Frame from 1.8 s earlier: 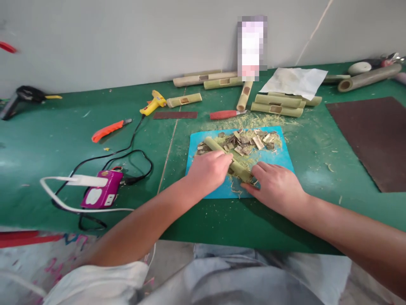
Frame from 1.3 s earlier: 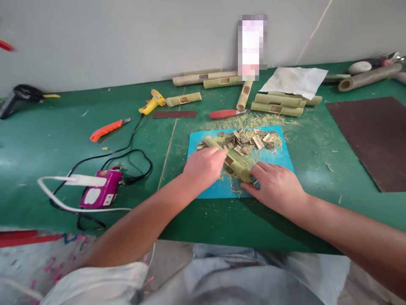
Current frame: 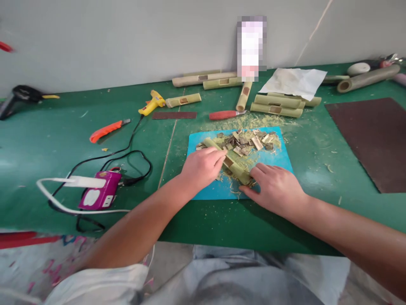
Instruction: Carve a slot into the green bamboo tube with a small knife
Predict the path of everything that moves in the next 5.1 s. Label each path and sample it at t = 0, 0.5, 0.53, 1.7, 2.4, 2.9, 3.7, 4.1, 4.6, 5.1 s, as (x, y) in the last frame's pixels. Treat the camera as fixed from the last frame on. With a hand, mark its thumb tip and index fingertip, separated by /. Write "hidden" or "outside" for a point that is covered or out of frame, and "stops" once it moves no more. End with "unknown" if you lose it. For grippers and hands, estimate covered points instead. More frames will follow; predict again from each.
green bamboo tube with slot: (230, 162) (234, 158) (234, 158) (235, 155) (236, 156) (236, 156) (235, 156) (232, 155) (234, 155) (236, 155)
left hand: (223, 156)/(226, 152) (214, 148)/(218, 145) (213, 148)/(217, 144) (208, 141)/(213, 136) (222, 146)/(226, 144) (221, 145)/(225, 142) (230, 156)/(235, 152) (233, 158)/(237, 153) (230, 156)/(234, 152) (231, 155)/(234, 151)
right hand: (243, 185)/(254, 181) (255, 170)/(260, 167) (254, 171)/(259, 167) (251, 173)/(260, 168) (248, 177)/(258, 175) stops

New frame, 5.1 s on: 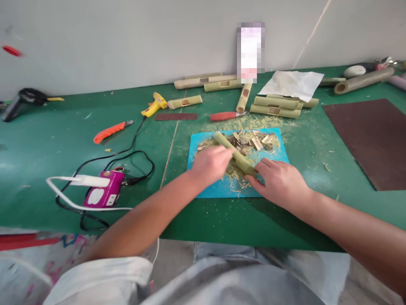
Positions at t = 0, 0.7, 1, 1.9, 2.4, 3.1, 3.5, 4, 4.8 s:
left hand: (231, 155)/(234, 151) (229, 154)/(233, 150) (232, 157)/(236, 153) (234, 160)/(238, 157) (236, 163)/(240, 159) (231, 158)/(236, 153) (232, 158)/(237, 154) (230, 154)/(237, 149) (230, 153)/(231, 153)

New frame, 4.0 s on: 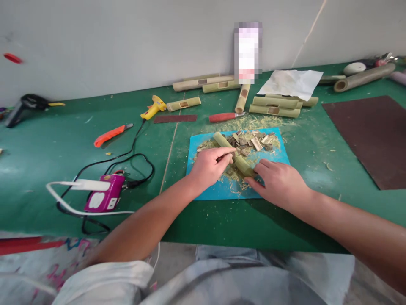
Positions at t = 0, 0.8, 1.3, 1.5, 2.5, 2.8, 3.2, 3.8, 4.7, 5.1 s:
small knife blade: (223, 157) (224, 152) (213, 146) (213, 145) (212, 141) hidden hidden hidden hidden hidden
left hand: (230, 155)/(236, 150) (230, 154)/(231, 154) (220, 143)/(225, 140) (219, 145)/(224, 142) (221, 141)/(224, 141) (221, 142)/(223, 144) (225, 147)/(228, 147) (230, 151)/(232, 151) (233, 156)/(236, 155) (232, 155)/(234, 154)

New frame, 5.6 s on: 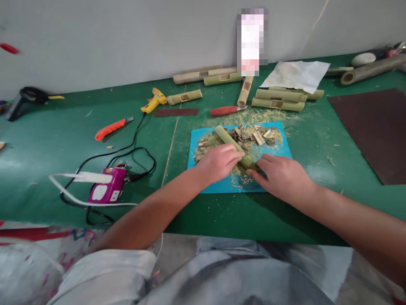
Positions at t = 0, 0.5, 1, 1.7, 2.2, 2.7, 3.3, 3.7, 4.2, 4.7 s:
small knife blade: hidden hidden hidden hidden hidden hidden hidden (221, 143) (223, 145) (236, 156)
left hand: (238, 150)/(240, 150) (239, 152)/(240, 151) (240, 156)/(241, 155) (238, 153)/(239, 153) (238, 153)/(239, 153) (234, 148)/(235, 149) (234, 150)/(237, 146) (229, 143)/(234, 143) (231, 146)/(232, 141) (247, 157)/(243, 157)

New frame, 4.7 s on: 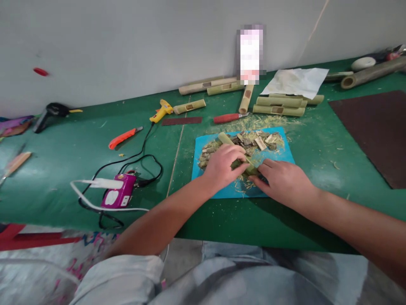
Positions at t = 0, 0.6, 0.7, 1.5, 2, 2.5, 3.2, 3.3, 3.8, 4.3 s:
small knife blade: (238, 162) (224, 147) (224, 148) (221, 144) (220, 147) hidden hidden hidden hidden hidden
left hand: (248, 163)/(245, 163) (235, 147)/(231, 152) (236, 149)/(230, 152) (223, 148)/(226, 142) (225, 146)/(230, 143) (226, 143)/(229, 140) (227, 146)/(229, 145) (229, 148)/(232, 147) (232, 151)/(234, 150) (240, 161)/(240, 159)

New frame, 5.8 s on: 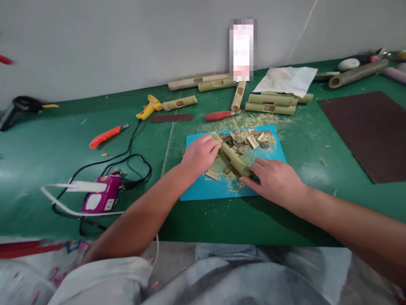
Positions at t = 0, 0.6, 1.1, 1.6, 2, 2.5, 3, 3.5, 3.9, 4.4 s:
left hand: (227, 156)/(229, 155) (234, 165)/(235, 165) (233, 163)/(234, 162) (239, 171)/(241, 168) (240, 174)/(242, 170) (234, 168)/(238, 164) (230, 160)/(232, 156) (213, 148)/(216, 146) (214, 149)/(216, 151) (219, 155)/(222, 154)

